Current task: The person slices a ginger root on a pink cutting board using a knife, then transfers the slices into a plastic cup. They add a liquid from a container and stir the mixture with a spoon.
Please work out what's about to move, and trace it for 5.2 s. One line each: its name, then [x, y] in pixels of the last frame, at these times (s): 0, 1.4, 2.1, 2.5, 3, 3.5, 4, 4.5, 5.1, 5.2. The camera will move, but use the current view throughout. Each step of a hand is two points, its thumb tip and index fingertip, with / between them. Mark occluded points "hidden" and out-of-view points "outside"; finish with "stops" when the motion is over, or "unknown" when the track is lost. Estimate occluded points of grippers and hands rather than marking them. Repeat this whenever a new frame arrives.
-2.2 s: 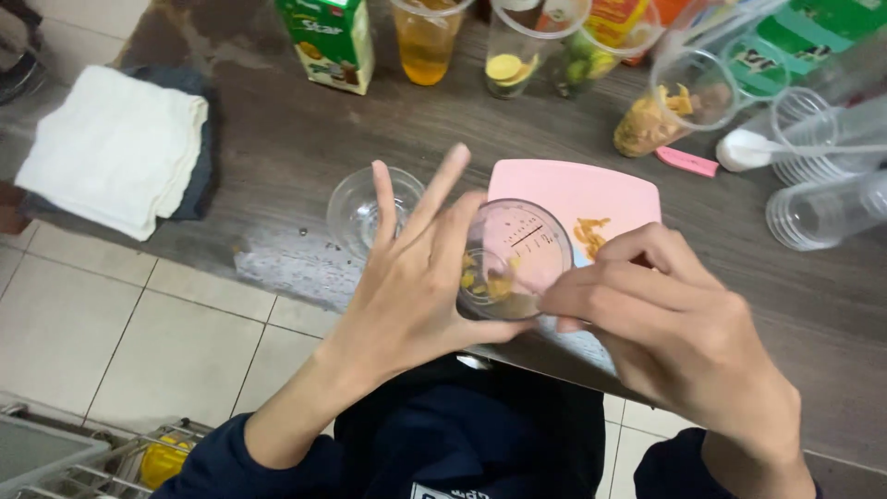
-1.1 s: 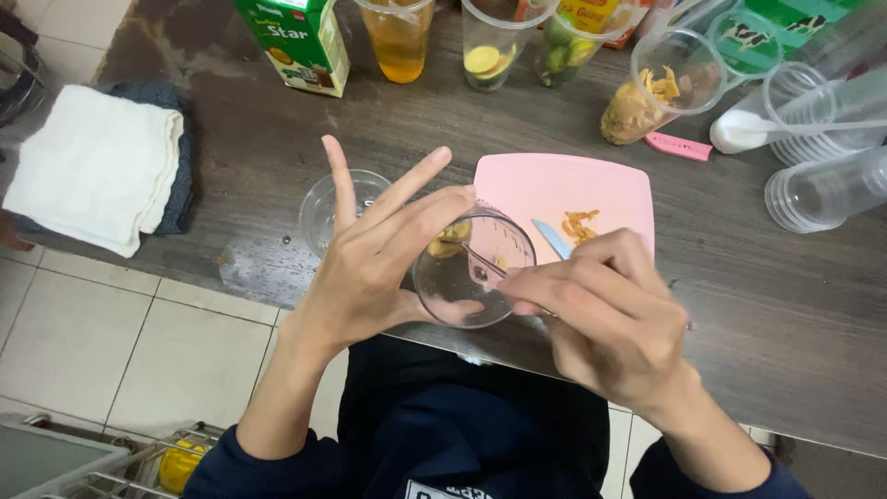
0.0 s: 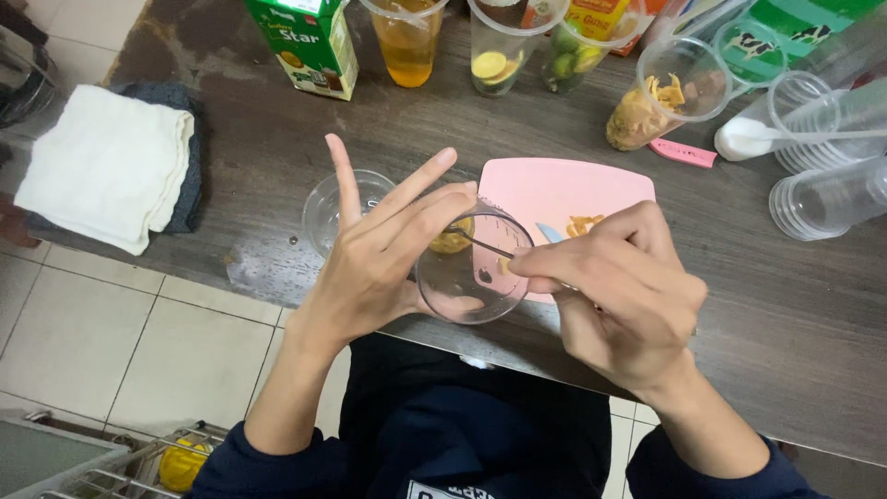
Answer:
long metal spoon: [504, 254] [502, 236] [502, 237] [488, 248] [493, 237] [508, 230] [499, 242] [497, 233] [475, 250] [494, 236]
right hand: [550, 255]/[507, 277] [537, 240]/[502, 261] [535, 237]/[505, 260] [514, 252]/[493, 267] [505, 252]/[499, 264] [536, 228]/[508, 254] [524, 259]/[512, 274] [510, 251]/[499, 239] [499, 251]/[488, 258] [509, 245]/[494, 250]

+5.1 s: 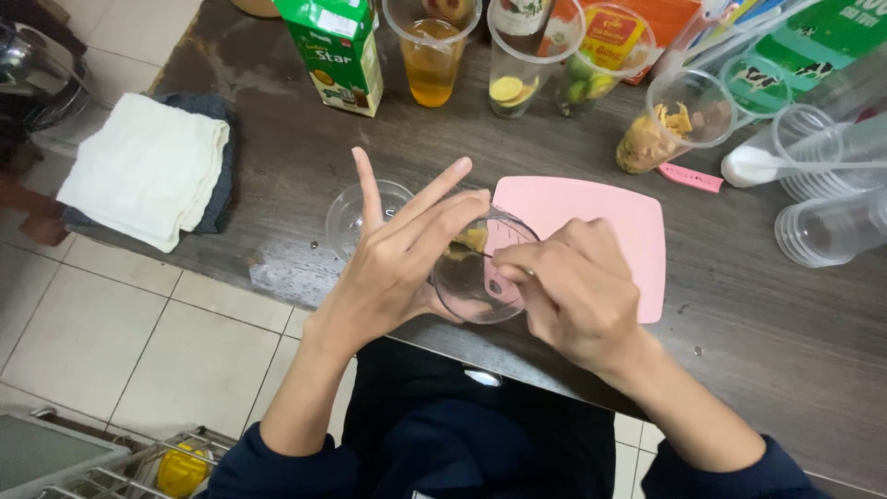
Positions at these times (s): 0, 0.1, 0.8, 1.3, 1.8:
clear plastic measuring cup: [481, 261] [480, 260] [481, 252] [471, 191] [462, 191]
long metal spoon: [492, 258] [511, 245] [504, 248] [519, 190] [476, 145]
left hand: [500, 306]/[487, 207] [501, 306]/[486, 208] [498, 312]/[478, 189] [494, 272]/[434, 137] [156, 176]/[124, 173]
right hand: [516, 258]/[504, 265] [525, 253]/[510, 257] [532, 242]/[530, 269] [549, 189]/[557, 145] [396, 438]/[375, 422]

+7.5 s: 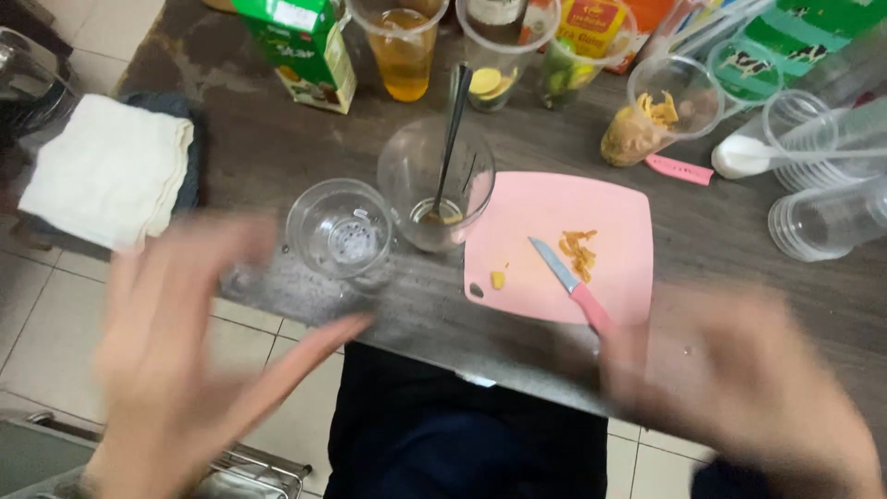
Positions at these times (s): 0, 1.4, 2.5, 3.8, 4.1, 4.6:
clear plastic measuring cup: [435, 184] [465, 262] [474, 266] [466, 267] stops
long metal spoon: [450, 141] [471, 265] [489, 267] [477, 262] [480, 270] [488, 266]
left hand: [359, 330]/[272, 242] [493, 314]/[477, 205] [492, 296]/[483, 210] [485, 284]/[477, 208] [495, 293]/[483, 213] [490, 291]/[481, 215]

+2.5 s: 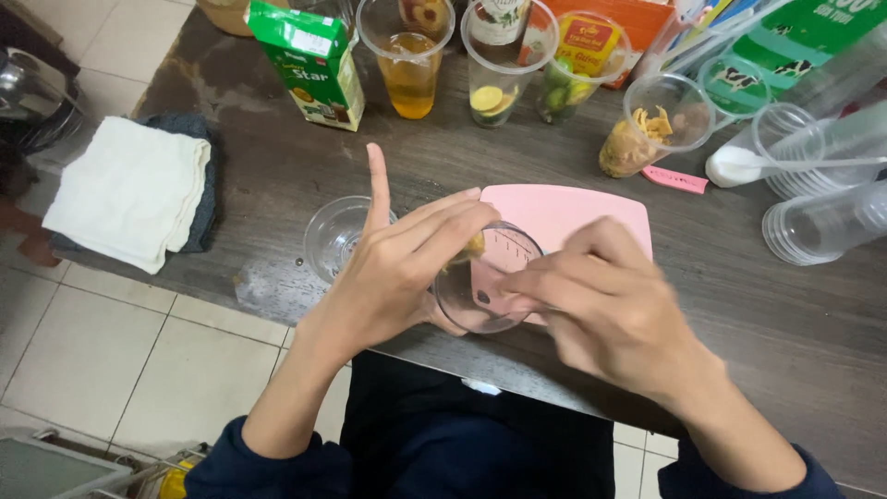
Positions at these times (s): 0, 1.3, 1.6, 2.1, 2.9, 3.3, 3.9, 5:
long metal spoon: [499, 272] [488, 267] [490, 275] [498, 271] [491, 274] [488, 264] [473, 271] [469, 275]
left hand: [501, 300]/[491, 218] [494, 288]/[485, 216] [504, 297]/[491, 221] [499, 295]/[489, 223] [486, 293]/[485, 219] [476, 285]/[485, 218] [488, 299]/[481, 210] [489, 295]/[478, 211]
right hand: [533, 286]/[506, 289] [513, 275]/[518, 280] [510, 284]/[519, 291] [520, 292]/[500, 290] [507, 292]/[497, 290] [501, 284]/[496, 280] [494, 289]/[487, 282] [484, 280]/[489, 285]

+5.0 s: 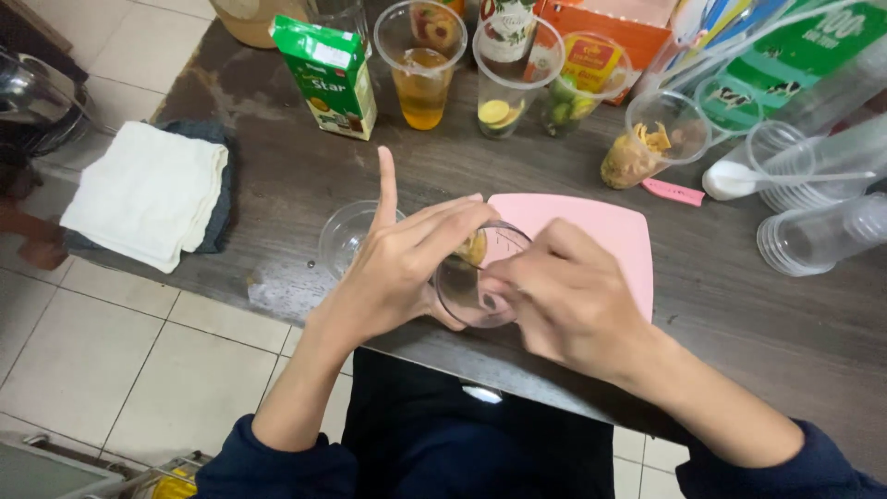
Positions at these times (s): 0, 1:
right hand: [500, 275]/[503, 280] [516, 287]/[505, 281]

